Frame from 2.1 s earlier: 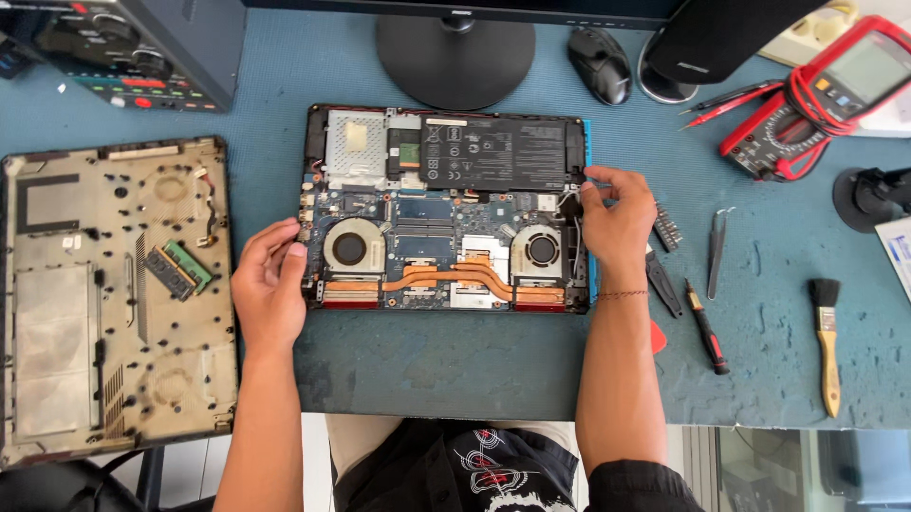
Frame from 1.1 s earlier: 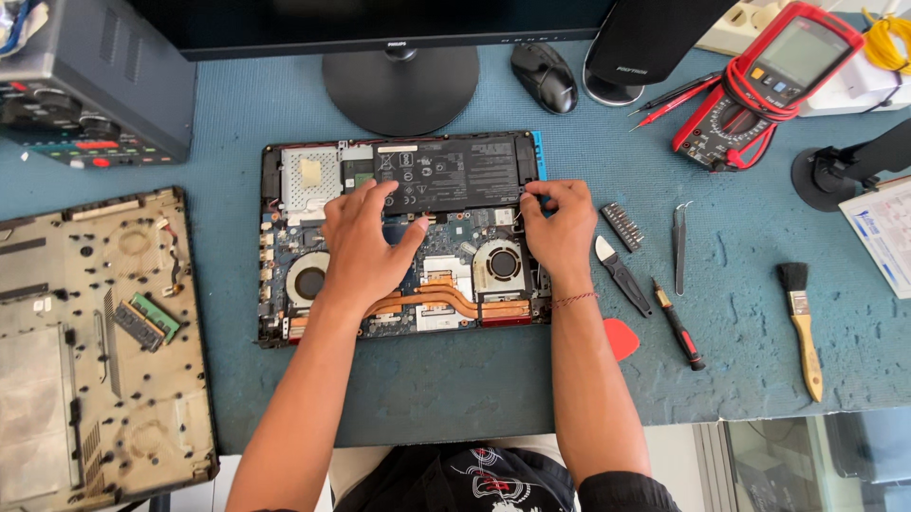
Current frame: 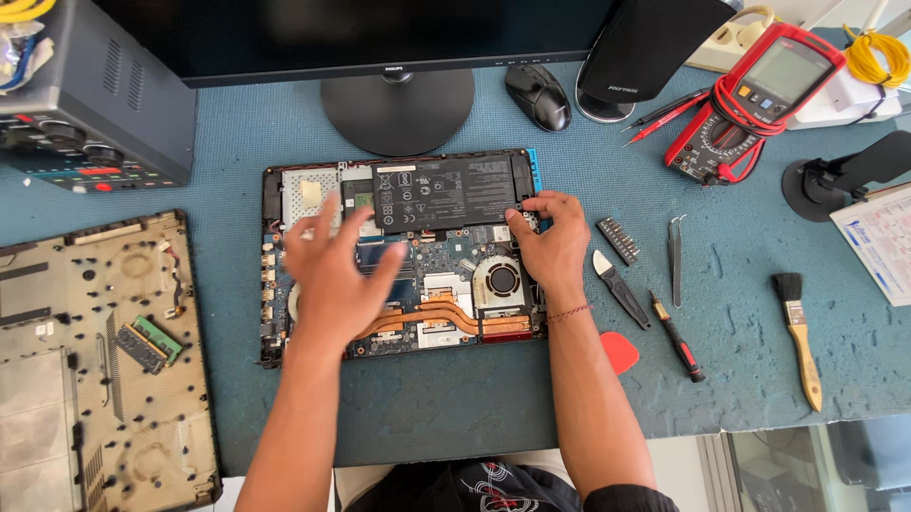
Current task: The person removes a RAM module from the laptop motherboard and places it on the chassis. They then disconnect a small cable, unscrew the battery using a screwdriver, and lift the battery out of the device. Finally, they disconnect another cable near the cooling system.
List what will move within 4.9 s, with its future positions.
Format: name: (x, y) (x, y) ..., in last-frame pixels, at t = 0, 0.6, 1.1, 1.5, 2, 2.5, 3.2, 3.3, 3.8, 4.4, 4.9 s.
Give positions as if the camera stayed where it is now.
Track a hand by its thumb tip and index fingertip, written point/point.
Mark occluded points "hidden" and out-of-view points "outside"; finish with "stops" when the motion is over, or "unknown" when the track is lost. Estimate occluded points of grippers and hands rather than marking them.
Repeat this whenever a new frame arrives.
open laptop with exposed motherboard: (403, 256) (409, 259) (404, 272) (402, 271) (405, 283) (405, 296) (410, 301) (411, 302) (412, 305) (404, 303) (404, 303)
black laptop battery: (444, 192) (444, 192) (444, 192) (444, 192) (444, 192) (444, 192) (444, 192) (444, 192) (444, 192) (454, 236) (452, 235)
left hand: (403, 243)/(367, 212) (322, 265)/(266, 243) (312, 268)/(264, 270) (297, 273)/(250, 293) (278, 271)/(240, 293) (268, 256)/(240, 266) (306, 261)/(270, 273) (311, 263)/(261, 269) (331, 269)/(254, 254) (441, 287)/(412, 254) (438, 300)/(411, 276)
right hand: (512, 215)/(526, 208) (509, 224)/(526, 212) (507, 229)/(524, 222) (519, 214)/(537, 203) (538, 192)/(532, 196) (522, 164)/(515, 180) (516, 179)/(524, 199) (523, 182)/(527, 205) (544, 185)/(539, 203) (491, 261)/(506, 195) (485, 259)/(497, 197)

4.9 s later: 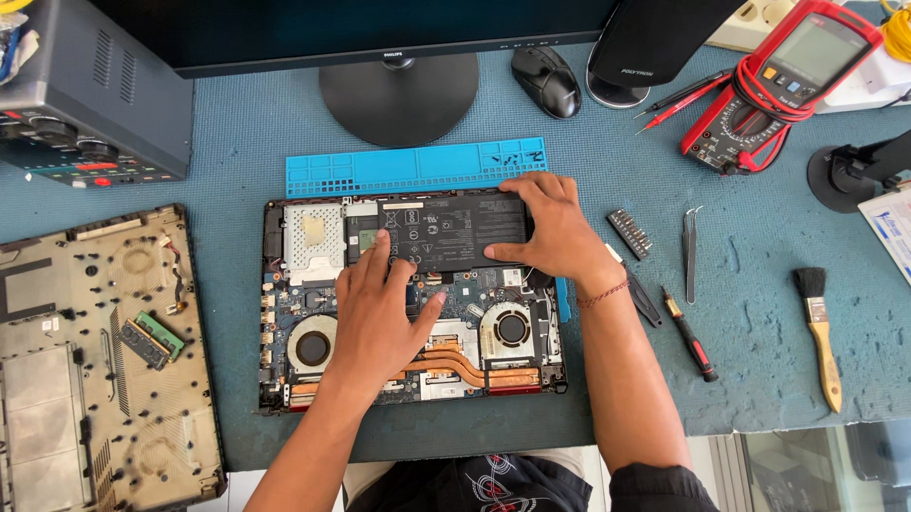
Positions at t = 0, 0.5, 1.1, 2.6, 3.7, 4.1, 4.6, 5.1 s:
red and black screwdriver: (690, 340) (690, 340) hidden (567, 166) (508, 151) stops
left hand: (440, 298)/(412, 273) (425, 298)/(397, 239) (444, 295)/(407, 245) (480, 266)/(474, 237) stops
right hand: (489, 255)/(501, 190) (487, 258)/(503, 192) (600, 220)/(603, 214) (564, 174)/(593, 143) (506, 159)/(506, 111) (507, 165)/(502, 115) stops

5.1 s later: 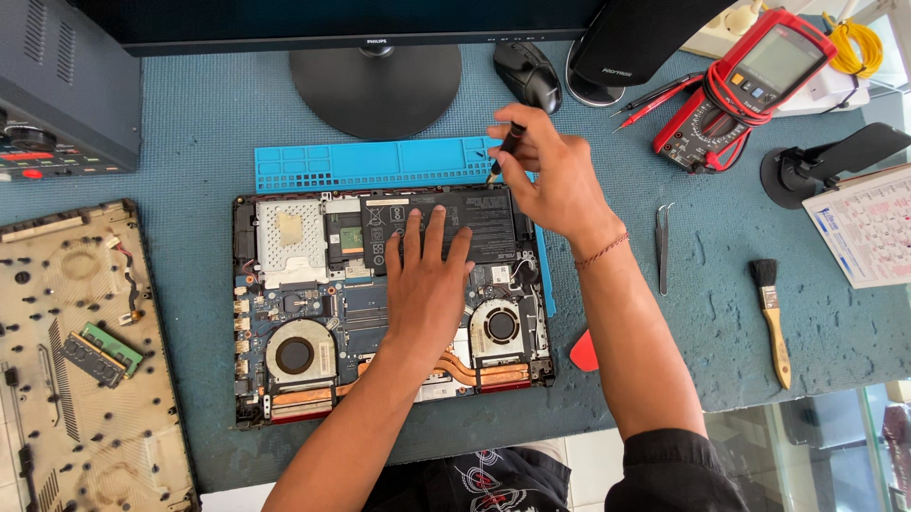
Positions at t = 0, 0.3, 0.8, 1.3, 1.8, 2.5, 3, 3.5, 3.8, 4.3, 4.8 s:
right hand: (503, 155)/(498, 111) (499, 154)/(491, 109) (503, 144)/(503, 100) (495, 158)/(489, 107) (485, 161)/(487, 116) (504, 154)/(490, 107) (489, 145)/(495, 108) (493, 149)/(494, 107) (494, 147)/(495, 105) (499, 149)/(493, 103) (514, 149)/(499, 95)

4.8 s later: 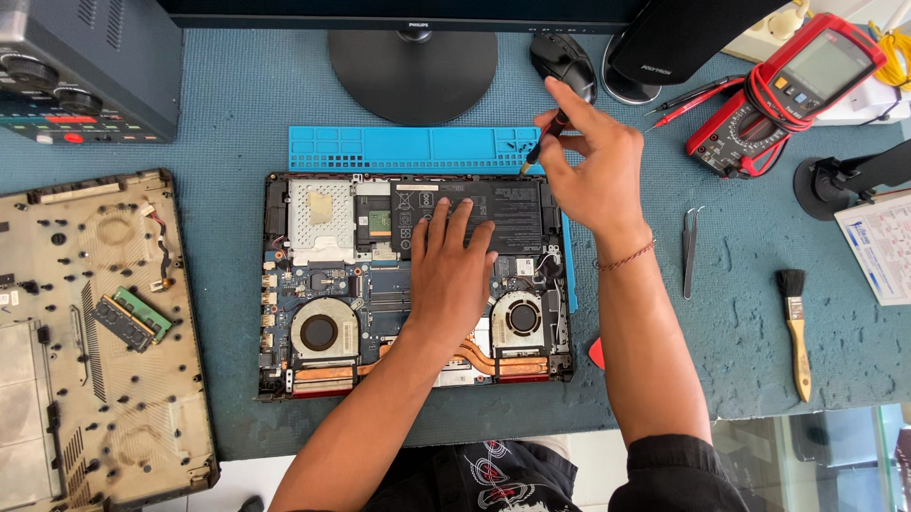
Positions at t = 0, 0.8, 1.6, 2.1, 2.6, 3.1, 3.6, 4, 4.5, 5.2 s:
red and black screwdriver: (545, 139) (550, 138) (556, 135) (551, 137) (539, 143) (542, 141) (557, 134) (533, 138) (526, 143) (545, 136)
right hand: (552, 139)/(544, 83) (542, 133)/(562, 83) (552, 126)/(578, 78) (547, 128)/(567, 79) (533, 141)/(535, 97) (543, 141)/(538, 92) (563, 129)/(581, 71) (541, 158)/(516, 142) (519, 175)/(520, 173) (547, 132)/(529, 110)

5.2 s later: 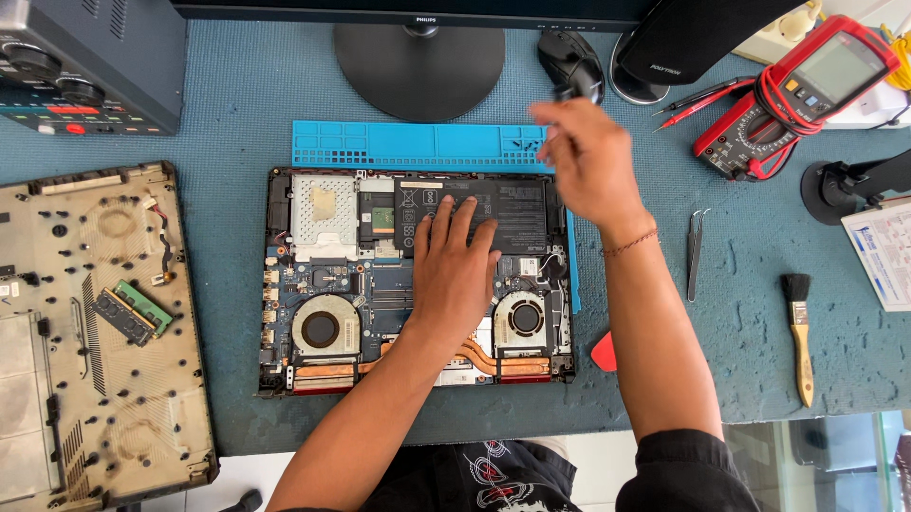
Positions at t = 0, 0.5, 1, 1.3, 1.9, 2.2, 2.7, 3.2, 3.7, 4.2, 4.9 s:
red and black screwdriver: (552, 135) (566, 131) (571, 136) (582, 139) (581, 135) (571, 134) (578, 138) (577, 138) (574, 138) (591, 127) (532, 136)
left hand: (496, 252)/(491, 225) (496, 254)/(493, 226) (511, 183)/(510, 172) (510, 178)/(522, 178) (512, 175)/(524, 176) (510, 176)/(522, 178) (515, 174)/(525, 176) (518, 174)/(525, 177) (521, 176)/(523, 179) (527, 173)/(525, 175) (428, 147)/(427, 145)
right hand: (555, 131)/(537, 108) (564, 117)/(590, 86) (558, 125)/(579, 92) (563, 130)/(585, 100) (563, 127)/(589, 95) (548, 142)/(566, 96) (564, 149)/(575, 127) (561, 142)/(566, 120) (565, 142)/(566, 115) (585, 120)/(597, 97) (531, 129)/(542, 127)

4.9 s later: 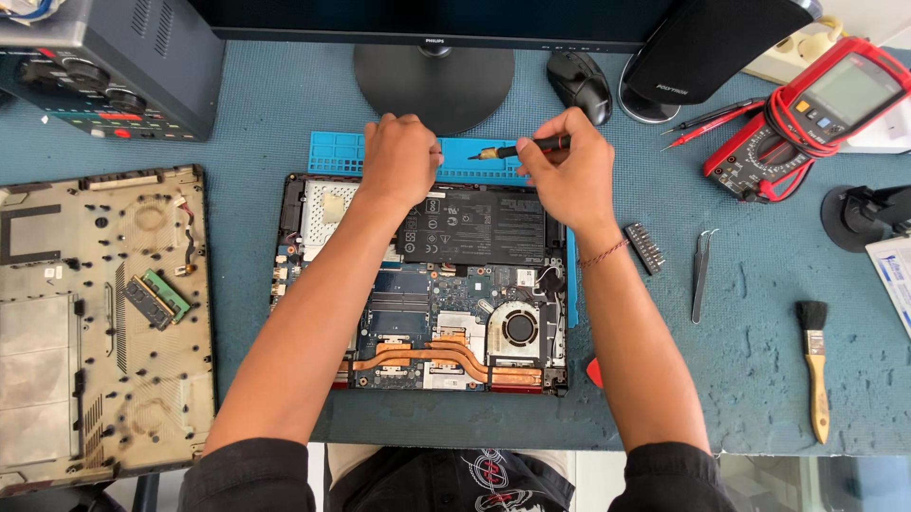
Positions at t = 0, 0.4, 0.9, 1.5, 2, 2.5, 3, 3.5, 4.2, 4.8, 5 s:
black laptop battery: (470, 226) (470, 226) (470, 226) (470, 224) (472, 224) (467, 225) (468, 226) (471, 226) (428, 204) (434, 179) (440, 195)
red and black screwdriver: (524, 148) (528, 157) (541, 162) (605, 267) (598, 255) (591, 242) hidden hidden hidden hidden hidden
left hand: (437, 158)/(436, 156) (424, 158)/(425, 155) (408, 166)/(413, 157) (422, 275)/(448, 192) (426, 280)/(457, 192) (444, 279)/(459, 198) (450, 278)/(471, 192) (442, 272)/(478, 193) (379, 242)/(419, 211) (392, 206)/(377, 211) (386, 217)/(393, 211)
right hand: (527, 142)/(538, 140) (532, 153)/(542, 152) (548, 169)/(562, 172) (603, 282)/(615, 271) (545, 262)/(557, 240) (481, 267)/(471, 215) (487, 266)/(482, 209) (486, 260)/(490, 205) (485, 209)/(484, 187) (491, 190)/(495, 181) (491, 192)/(496, 181)

